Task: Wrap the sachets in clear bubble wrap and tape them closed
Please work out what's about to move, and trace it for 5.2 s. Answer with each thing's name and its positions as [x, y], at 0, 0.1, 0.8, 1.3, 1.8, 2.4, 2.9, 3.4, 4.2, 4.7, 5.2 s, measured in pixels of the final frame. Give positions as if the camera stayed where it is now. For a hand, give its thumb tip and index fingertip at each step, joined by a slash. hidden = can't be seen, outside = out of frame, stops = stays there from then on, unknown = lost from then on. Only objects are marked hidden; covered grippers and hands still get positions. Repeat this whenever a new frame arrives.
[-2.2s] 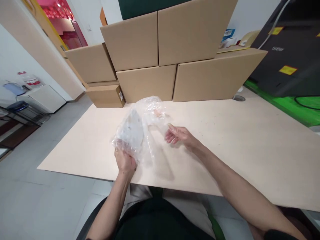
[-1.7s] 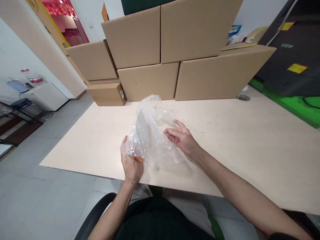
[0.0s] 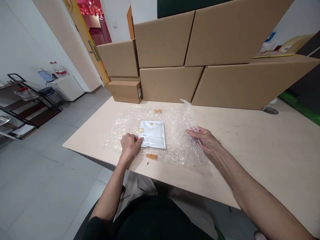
clear bubble wrap sheet: [159, 135] [159, 136] [172, 139] [171, 139] [176, 138] [179, 135] [178, 134] [197, 132] [191, 144] [190, 145] [185, 139]
white and yellow sachet: [153, 134] [152, 134] [137, 133] [136, 132] [143, 127] [164, 134] [163, 133] [197, 131] [192, 142] [189, 137] [183, 133]
left hand: [141, 137]/[138, 141] [138, 136]/[137, 141] [126, 135]/[123, 138] [126, 135]/[123, 134] [137, 118]/[137, 125] [173, 138]/[170, 142] [154, 129]/[147, 123] [203, 141]/[206, 144] [189, 135]/[192, 129] [164, 117]/[183, 126] [176, 130]/[170, 118]
right hand: [186, 132]/[189, 130] [188, 133]/[192, 131] [214, 146]/[222, 147] [159, 133]/[157, 127] unknown

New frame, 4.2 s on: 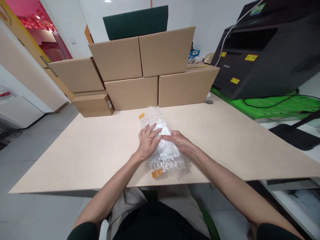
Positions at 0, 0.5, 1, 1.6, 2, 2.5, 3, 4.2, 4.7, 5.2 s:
clear bubble wrap sheet: [162, 143] [161, 144] [159, 140] [157, 140] [158, 140] [158, 140] [158, 140] [161, 134] [150, 136] [150, 140]
white and yellow sachet: [162, 141] [159, 138] [156, 135] [156, 138] [157, 138] [157, 136] [157, 136] [155, 131] [138, 131] [133, 139]
left hand: [159, 136]/[161, 130] [133, 125]/[153, 129] [150, 134]/[143, 124] [154, 151]/[150, 128] [155, 152]/[150, 128] [155, 151]/[150, 128] [156, 150]/[151, 128] [161, 138]/[163, 130] [127, 131]/[125, 124] [124, 147]/[113, 142]
right hand: [160, 137]/[162, 135] [164, 129]/[166, 129] [160, 131]/[158, 125] unknown

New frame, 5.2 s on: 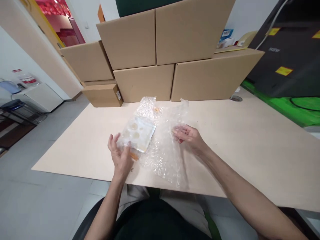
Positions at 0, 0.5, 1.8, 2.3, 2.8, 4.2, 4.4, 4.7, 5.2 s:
clear bubble wrap sheet: [158, 139] [151, 140] [152, 138] [152, 139] [148, 139] [151, 131] [160, 129] [167, 130] [165, 128]
white and yellow sachet: [139, 133] [137, 139] [118, 137] [115, 138] [112, 136] [141, 132] [159, 130] [165, 132] [165, 131]
left hand: [128, 142]/[118, 136] [102, 153]/[81, 147] [107, 139]/[104, 144] [105, 141]/[100, 140] [105, 134]/[101, 134] [135, 131]/[135, 127] [160, 136]/[162, 132] [172, 144]/[172, 139] [169, 147]/[170, 140]
right hand: [175, 130]/[175, 129] [182, 127]/[187, 128] unknown

